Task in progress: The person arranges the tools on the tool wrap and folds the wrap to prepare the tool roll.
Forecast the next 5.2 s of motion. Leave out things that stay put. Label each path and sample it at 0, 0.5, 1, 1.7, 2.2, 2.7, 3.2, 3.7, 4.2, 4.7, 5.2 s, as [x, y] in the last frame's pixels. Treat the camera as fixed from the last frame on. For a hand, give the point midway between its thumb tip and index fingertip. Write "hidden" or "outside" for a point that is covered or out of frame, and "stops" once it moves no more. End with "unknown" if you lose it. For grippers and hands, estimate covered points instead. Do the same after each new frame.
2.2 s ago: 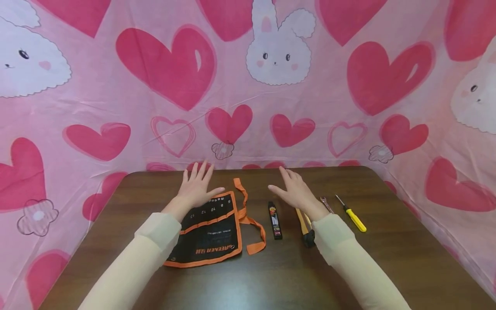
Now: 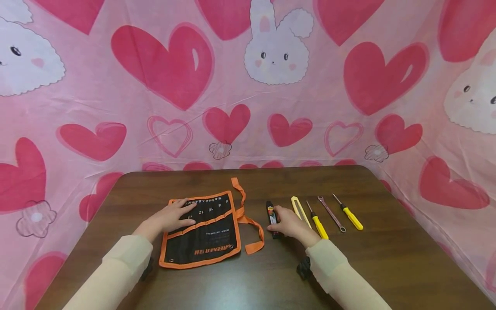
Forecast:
black and orange tool wrap: [201, 230] [203, 231] [202, 233] [203, 237] [207, 232] [212, 234] stops
small black blade case: [273, 220] [273, 219] [273, 219] [273, 219] [273, 218] [274, 218] [273, 217] [274, 216] [268, 214] [253, 227] [243, 240]
left hand: [194, 216] [191, 216] [187, 220] [185, 228] [184, 231] [186, 233] [185, 238] unknown
right hand: [270, 221] [270, 221] [271, 221] [272, 222] [272, 222] [272, 223] [272, 223] [278, 226] [274, 223] [259, 234] [251, 244]

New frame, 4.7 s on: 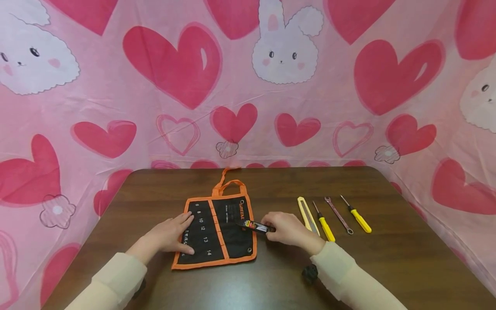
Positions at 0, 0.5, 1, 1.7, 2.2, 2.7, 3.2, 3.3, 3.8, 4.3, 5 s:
small black blade case: [258, 226] [248, 239] [247, 245] [241, 250] [235, 251] stops
right hand: [265, 233] [256, 243] [254, 248] [247, 254] [237, 254] [231, 255] [230, 254] [229, 254] [226, 252] [226, 251] [243, 218]

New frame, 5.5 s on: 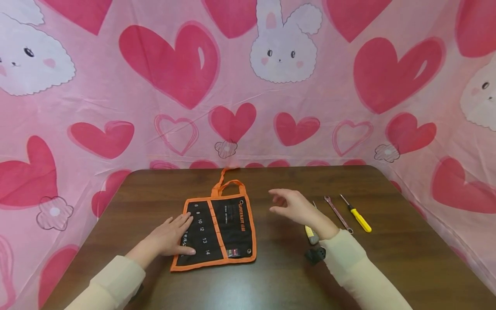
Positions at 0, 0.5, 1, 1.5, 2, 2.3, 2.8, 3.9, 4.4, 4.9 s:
pale yellow utility knife: [310, 232] [310, 232] [310, 232] [310, 232] [308, 221] [307, 221] [305, 221] [284, 211] [267, 215] [254, 225]
right hand: [269, 203] [292, 198] [304, 202] [306, 213] [306, 223] [306, 222] [307, 228] [286, 217] [271, 221] [259, 229]

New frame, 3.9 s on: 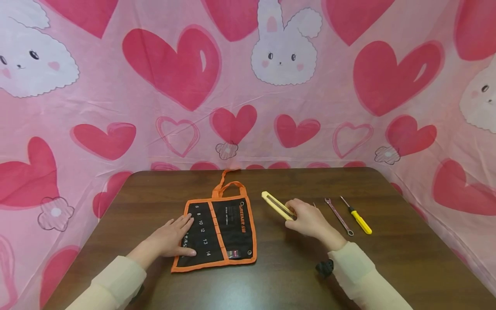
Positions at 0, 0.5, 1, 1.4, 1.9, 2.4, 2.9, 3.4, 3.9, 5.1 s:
pale yellow utility knife: [284, 211] [267, 215] [255, 224] [250, 232] [247, 236] [244, 240] [238, 238] [234, 239] [231, 239] [236, 239]
right hand: [286, 218] [271, 222] [260, 230] [255, 236] [252, 241] [247, 245] [242, 242] [236, 243] [230, 244] [241, 243]

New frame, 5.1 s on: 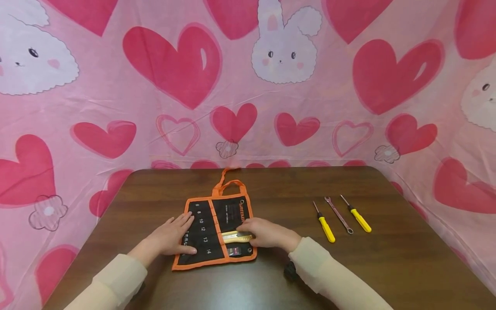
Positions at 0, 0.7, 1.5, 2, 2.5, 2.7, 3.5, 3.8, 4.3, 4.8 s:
right hand: [241, 241] [232, 241] [229, 242] [229, 240] [235, 225] [238, 218] [262, 200] [279, 195] [303, 193] [314, 200]

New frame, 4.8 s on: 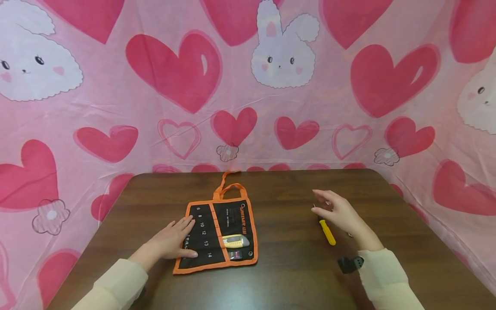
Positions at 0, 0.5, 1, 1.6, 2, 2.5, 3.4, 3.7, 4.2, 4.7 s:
yellow-handled screwdriver: [324, 225] [324, 225] [324, 225] [325, 225] [325, 224] [325, 223] [313, 210] [308, 207] [299, 203] [289, 200]
right hand: [314, 202] [321, 210] [323, 217] [322, 225] [323, 226] [325, 228] [315, 214] [310, 211] [301, 207] [290, 205]

